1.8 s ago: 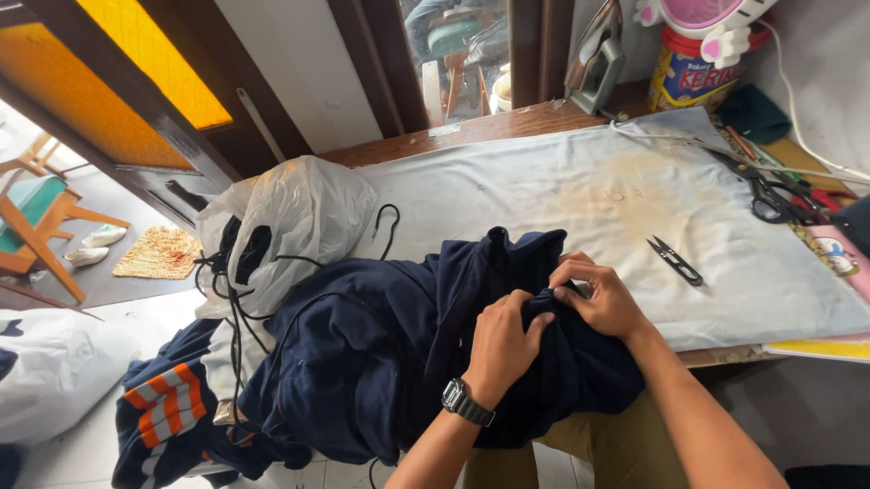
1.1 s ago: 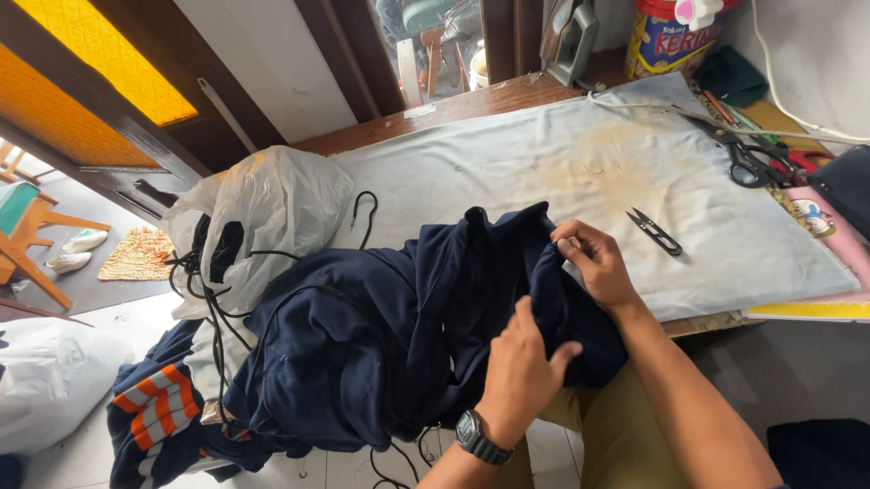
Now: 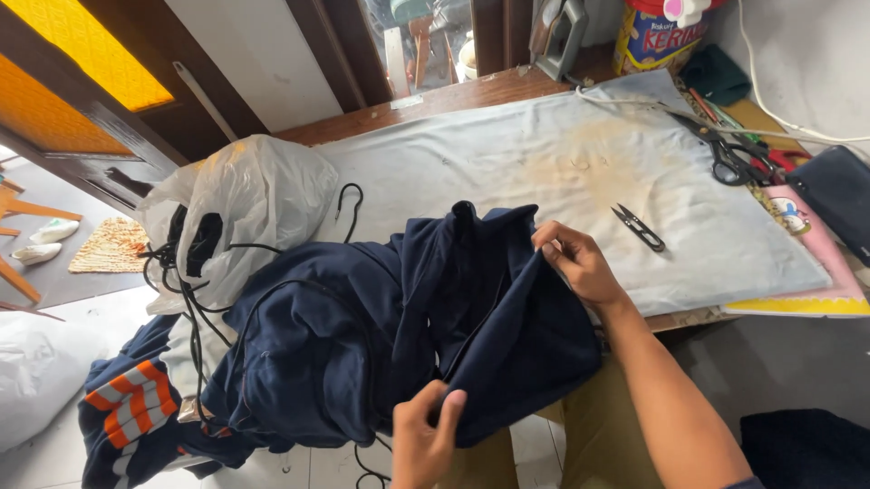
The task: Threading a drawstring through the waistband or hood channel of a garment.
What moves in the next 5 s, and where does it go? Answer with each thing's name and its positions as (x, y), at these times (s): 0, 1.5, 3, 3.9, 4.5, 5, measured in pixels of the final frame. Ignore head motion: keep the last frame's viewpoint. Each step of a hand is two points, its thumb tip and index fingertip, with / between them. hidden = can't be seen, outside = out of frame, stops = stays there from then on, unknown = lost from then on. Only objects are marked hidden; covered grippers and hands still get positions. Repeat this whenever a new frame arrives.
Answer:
left hand: (458, 391)/(443, 423) (529, 279)/(529, 259) (516, 278)/(504, 271) (516, 277)/(516, 274) (511, 281)/(512, 275) (511, 282)/(509, 276)
right hand: (540, 244)/(543, 258) (524, 264)/(524, 267) (512, 273)/(514, 281) (516, 278)/(514, 270) (511, 282)/(513, 280) (512, 287)/(507, 272)

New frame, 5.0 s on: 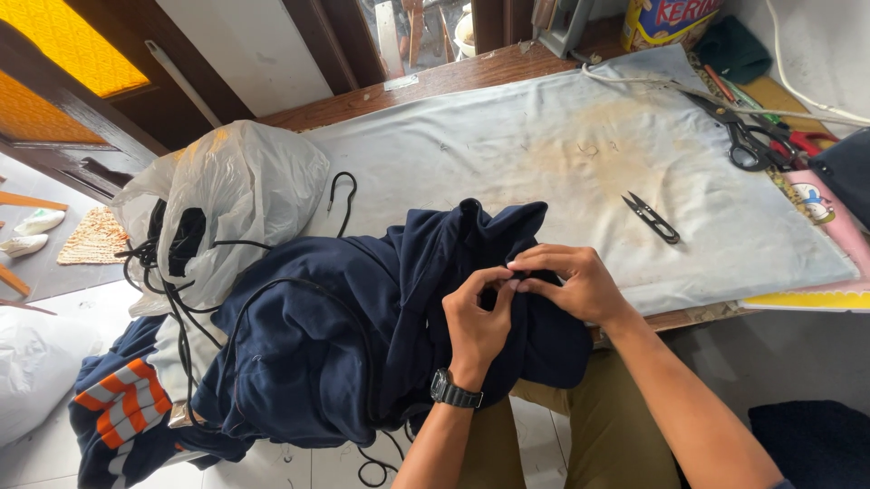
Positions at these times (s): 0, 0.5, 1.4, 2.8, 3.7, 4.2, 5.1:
left hand: (513, 280)/(511, 275) (518, 280)/(521, 278) (523, 284)/(529, 265) (532, 290)/(528, 257) (529, 291)/(529, 257) (535, 300)/(527, 259) (522, 286)/(519, 274)
right hand: (514, 286)/(509, 270) (519, 277)/(519, 276) (529, 269)/(530, 260) (532, 269)/(535, 259) (533, 268)/(531, 257) (528, 266)/(526, 256) (526, 281)/(527, 279)

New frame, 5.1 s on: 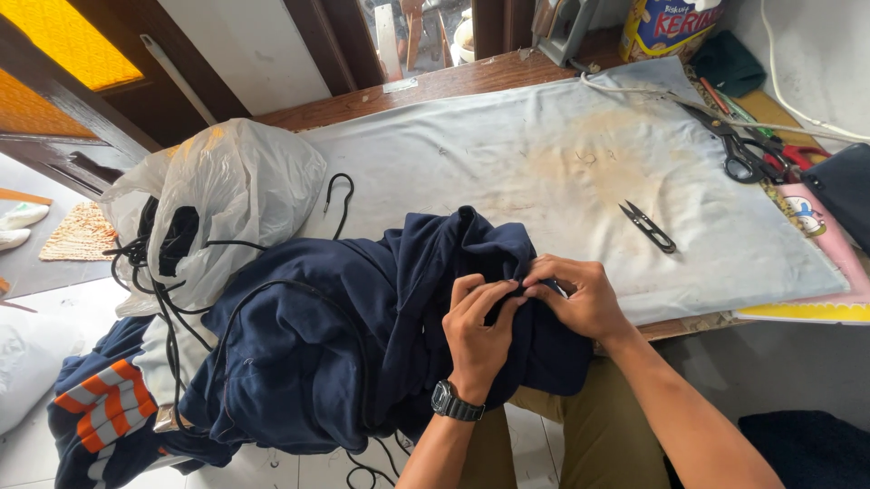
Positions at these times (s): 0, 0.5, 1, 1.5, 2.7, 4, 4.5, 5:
left hand: (520, 293)/(517, 281) (516, 290)/(513, 283) (515, 293)/(514, 285) (513, 292)/(511, 292) (520, 293)/(513, 288) (538, 310)/(524, 319) (505, 410)/(503, 409) (463, 474)/(428, 453)
right hand: (523, 288)/(525, 286) (517, 293)/(526, 290) (513, 300)/(517, 281) (517, 297)/(517, 286) (525, 283)/(520, 289) (541, 258)/(534, 275) (553, 253)/(549, 275) (558, 249)/(550, 270)

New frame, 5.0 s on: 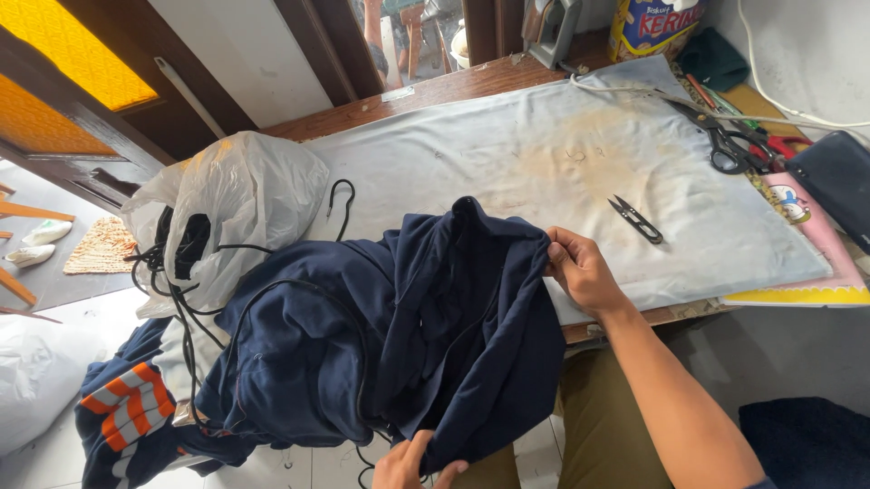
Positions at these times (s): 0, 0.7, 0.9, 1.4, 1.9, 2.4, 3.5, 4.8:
left hand: (468, 464)/(434, 443) (473, 406)/(460, 402) (527, 316)/(510, 291) (533, 277)/(516, 275) (521, 274)/(514, 263) (513, 266)/(508, 258) (511, 263)/(511, 257) (519, 263)/(520, 262)
right hand: (548, 242)/(543, 263) (530, 254)/(530, 273) (530, 259)/(527, 275) (525, 260)/(527, 268) (522, 268)/(528, 274) (517, 269)/(517, 252) (518, 272)/(516, 259) (522, 265)/(526, 259)

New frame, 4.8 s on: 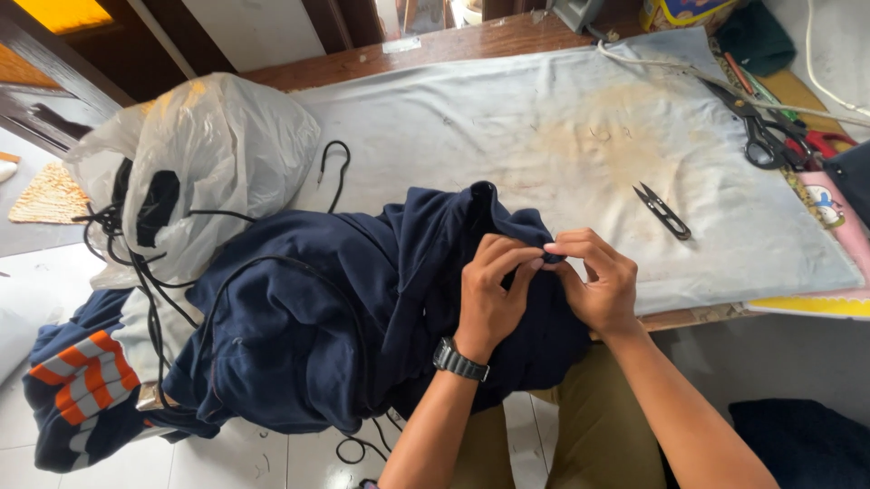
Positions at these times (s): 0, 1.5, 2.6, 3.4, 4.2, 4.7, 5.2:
left hand: (540, 256)/(542, 255) (541, 258)/(544, 254) (536, 260)/(541, 254) (539, 267)/(541, 251) (533, 263)/(529, 266) (531, 252)/(529, 261) (525, 255)/(523, 263)
right hand: (541, 258)/(546, 251) (544, 260)/(549, 247) (539, 260)/(540, 257) (543, 257)/(551, 261) (534, 268)/(539, 257) (528, 267)/(534, 270) (518, 278)/(525, 259)

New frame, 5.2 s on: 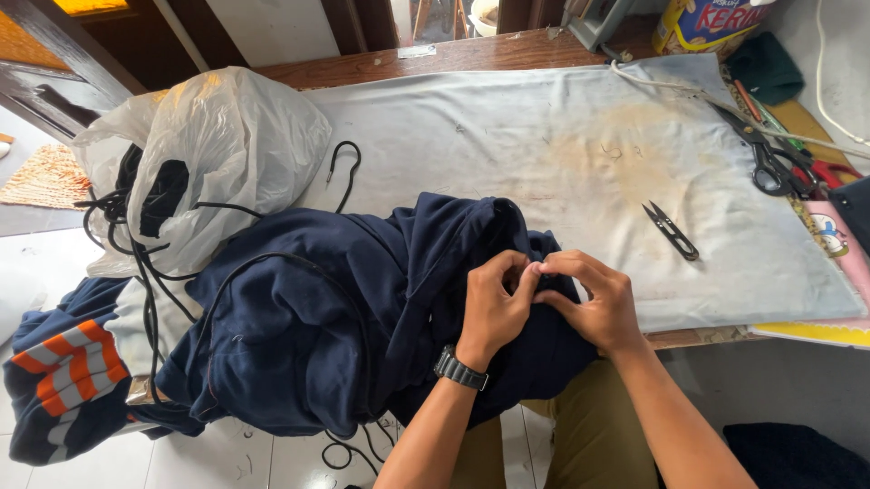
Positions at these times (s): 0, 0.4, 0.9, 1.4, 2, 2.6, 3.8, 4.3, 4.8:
left hand: (537, 265)/(534, 273) (523, 258)/(527, 267) (523, 253)/(527, 264) (551, 264)/(541, 275) (550, 264)/(544, 267) (550, 269)/(549, 266) (549, 268)/(555, 259) (549, 267)/(551, 262) (559, 275)/(565, 271)
right hand: (529, 288)/(538, 269) (526, 295)/(529, 278) (536, 293)/(532, 261) (545, 279)/(552, 261) (549, 269)/(549, 273) (560, 266)/(561, 261) (551, 273)/(556, 268) (554, 271)/(549, 266) (548, 267)/(543, 251)

